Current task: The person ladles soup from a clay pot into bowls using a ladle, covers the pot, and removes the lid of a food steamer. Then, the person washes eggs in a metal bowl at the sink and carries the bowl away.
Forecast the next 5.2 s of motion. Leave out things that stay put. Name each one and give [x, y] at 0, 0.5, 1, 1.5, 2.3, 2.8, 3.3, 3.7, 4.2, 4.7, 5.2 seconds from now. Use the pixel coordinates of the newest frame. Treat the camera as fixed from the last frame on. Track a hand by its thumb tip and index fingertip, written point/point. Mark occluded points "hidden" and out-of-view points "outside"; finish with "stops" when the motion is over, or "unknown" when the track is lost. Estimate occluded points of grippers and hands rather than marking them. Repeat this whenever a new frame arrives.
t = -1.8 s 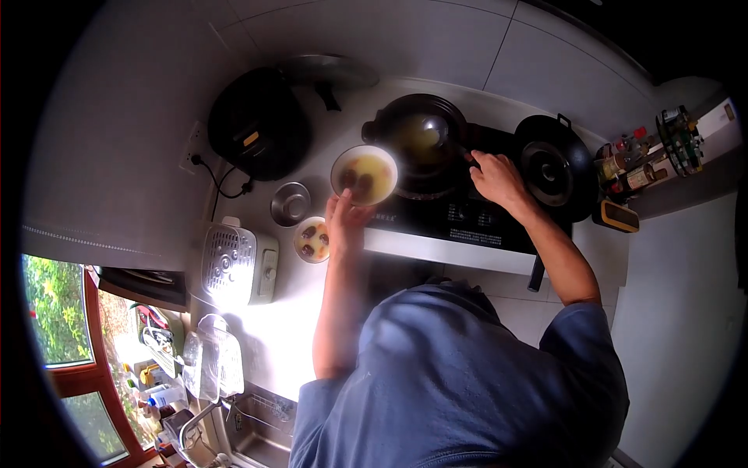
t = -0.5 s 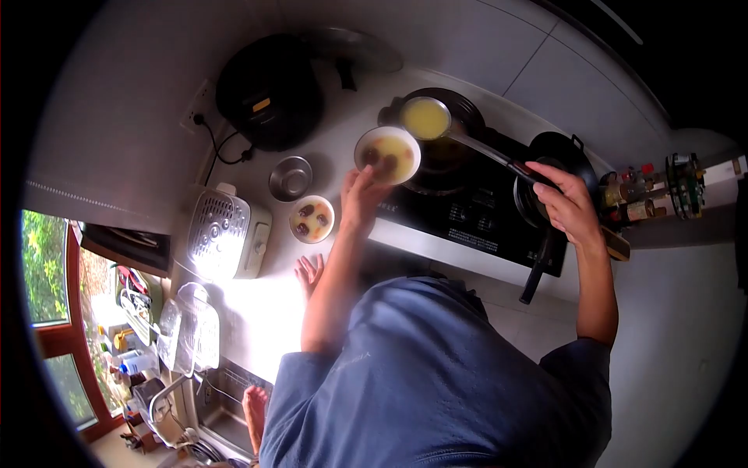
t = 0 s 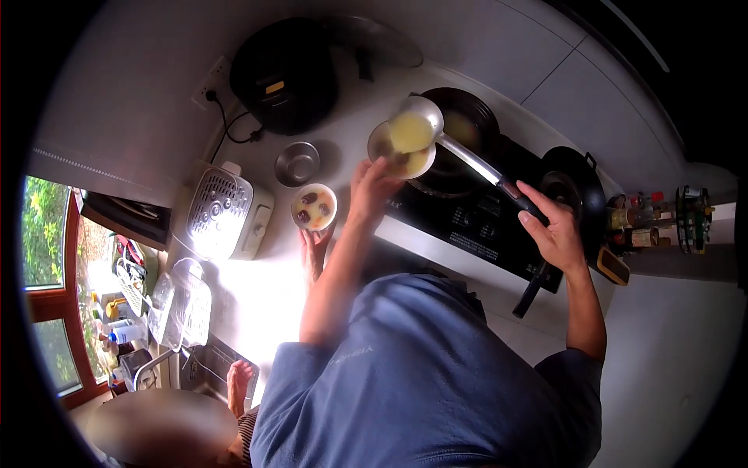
white soup bowl: [401, 152] [409, 151] [404, 173] [357, 230] [290, 329] [268, 373] [258, 381] [230, 381] [217, 420] hidden hidden
metal ladle with black handle: [470, 159] [477, 152] [492, 149] [477, 153] [454, 149] hidden hidden hidden [449, 151] [481, 144] [473, 142]
left hand: [380, 159]/[384, 160] [387, 161]/[389, 158] [384, 188]/[385, 181] [343, 248]/[343, 235] [294, 332]/[293, 322] [273, 376]/[275, 358] [274, 388]/[273, 370] [283, 401]/[281, 386] [277, 421]/[275, 407] [322, 351]/[323, 343] [333, 292]/[332, 285]
right hand: [524, 214]/[522, 184] [536, 207]/[533, 178] [530, 182]/[526, 164] [496, 172]/[496, 157] [460, 164]/[468, 134] [422, 184]/[425, 152] [413, 191]/[411, 160] [421, 182]/[420, 154] [464, 170]/[471, 150] [506, 156]/[510, 152] [506, 156]/[501, 149]

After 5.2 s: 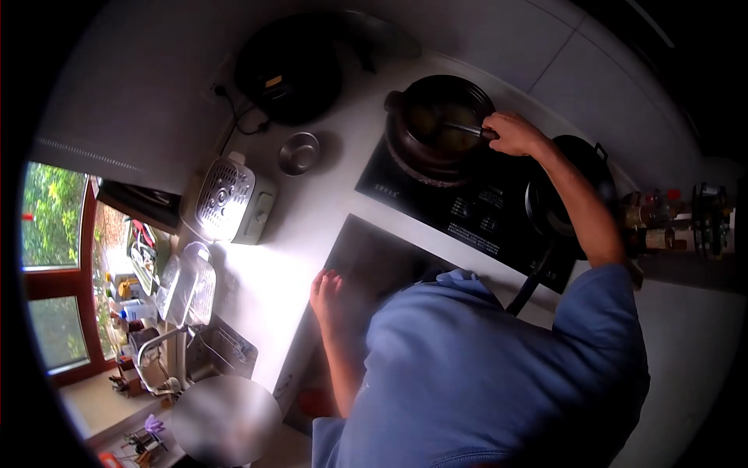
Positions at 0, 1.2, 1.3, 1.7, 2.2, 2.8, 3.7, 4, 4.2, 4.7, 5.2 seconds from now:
metal ladle with black handle: [463, 128] [457, 160] [456, 163] [423, 140] [413, 150] [376, 151] [311, 187] [305, 188] [304, 184] [302, 192] [308, 210]
dark clay pot lid: [556, 205] [556, 205] [556, 205] [565, 197] [587, 184] [479, 109] [452, 110] stops
left hand: [324, 277]/[324, 270] [474, 197]/[478, 201] [470, 199]/[473, 203] [422, 179]/[417, 173] [410, 165]/[415, 174] [366, 170]/[377, 174] [307, 201]/[316, 200] [297, 202]/[307, 205] [296, 203]/[300, 208] [292, 232]/[287, 226] [278, 272]/[263, 268]
right hand: [498, 141]/[493, 134] [467, 222]/[475, 203] [464, 227]/[470, 212] [572, 202]/[586, 183] [594, 188]/[605, 169] [487, 104]/[484, 78] [427, 133]/[422, 113] [412, 193]/[407, 177] [394, 236]/[387, 221] [381, 273]/[375, 260] [316, 278]/[309, 271]

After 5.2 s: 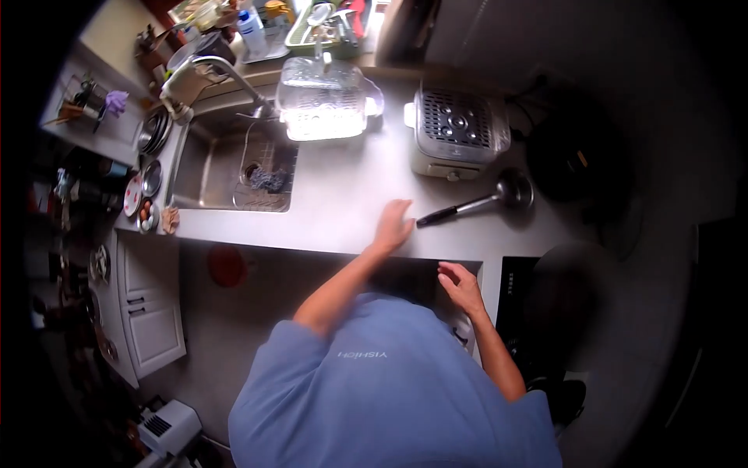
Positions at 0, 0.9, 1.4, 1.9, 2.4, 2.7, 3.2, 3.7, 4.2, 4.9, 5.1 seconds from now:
clear plastic steamer lid with trays: [324, 99] [322, 98] [318, 96] [309, 110] [358, 80] [461, 86] [473, 89] [473, 88] [476, 89] [463, 93] [463, 93]
left hand: [412, 221]/[409, 202] [270, 90]/[283, 99] [271, 89]/[285, 105] [258, 107]/[271, 116] [283, 71]/[301, 86] [398, 63]/[406, 81] [422, 68]/[422, 84] [423, 76]/[425, 64] [429, 77]/[435, 66] [139, 359]/[211, 293] [164, 446]/[161, 457]
right hand: [442, 277]/[441, 264] [378, 75]/[375, 90] [356, 70]/[359, 88] [345, 88]/[352, 103] [422, 49]/[417, 69] [523, 73]/[504, 81] [524, 79]/[507, 87] [529, 79]/[524, 75] [529, 82]/[527, 77] [350, 172]/[338, 163] [307, 256]/[296, 247]

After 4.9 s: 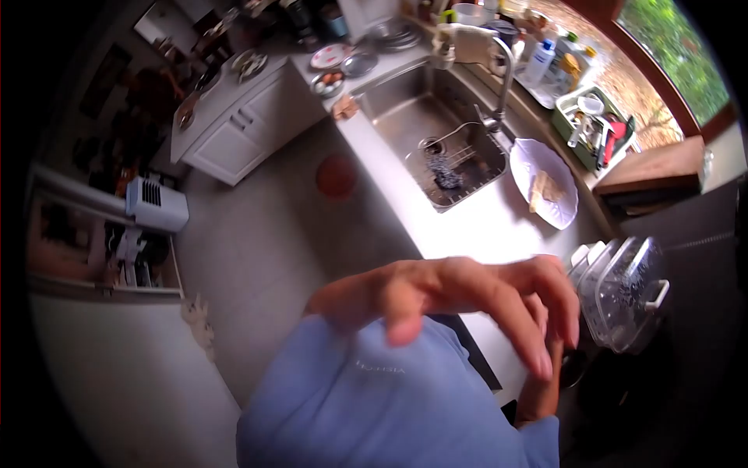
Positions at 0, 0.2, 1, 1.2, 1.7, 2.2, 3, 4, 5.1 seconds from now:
metal bowl of eggs: [328, 83] [328, 83] [328, 83] [328, 83] [329, 82] [329, 72] [375, 71] [374, 72] [374, 60]
left hand: [369, 338]/[525, 377] [217, 345]/[288, 434] [194, 156]/[216, 140] [276, 178]/[279, 175] [270, 139]/[271, 138] [300, 79]/[302, 83] [362, 80]/[356, 79] [363, 82]/[356, 81] [368, 66]/[367, 66]
right hand: [536, 278]/[537, 264] [440, 279]/[438, 264] [316, 142]/[321, 140] [323, 95]/[329, 98] [339, 90]/[342, 91] [337, 83]/[338, 84] [364, 71]/[366, 63] [379, 75]/[386, 66] [369, 72]/[390, 62]

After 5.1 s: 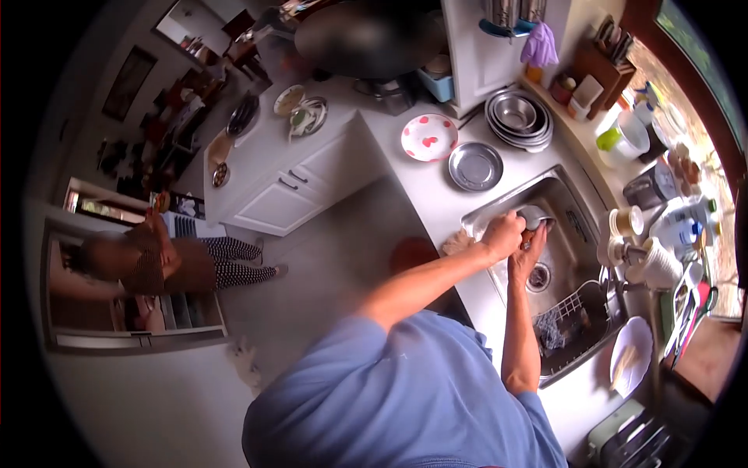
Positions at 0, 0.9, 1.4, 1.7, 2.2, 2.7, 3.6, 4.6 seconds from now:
metal bowl of eggs: [528, 225] [515, 236] [407, 231] [296, 254] [220, 270] [187, 240] [172, 209] [180, 135]
left hand: [518, 231]/[516, 229] [498, 239]/[492, 244] [401, 239]/[398, 245] [304, 264]/[303, 268] [227, 285]/[226, 287] [195, 256]/[194, 258] [175, 221]/[175, 223] [181, 143]/[181, 145]
right hand: [513, 233]/[543, 222] [503, 255]/[523, 228] [437, 228]/[442, 205] [314, 254]/[309, 238] [230, 258]/[225, 251] [204, 227]/[207, 225] [181, 212]/[184, 210] [185, 138]/[188, 137]

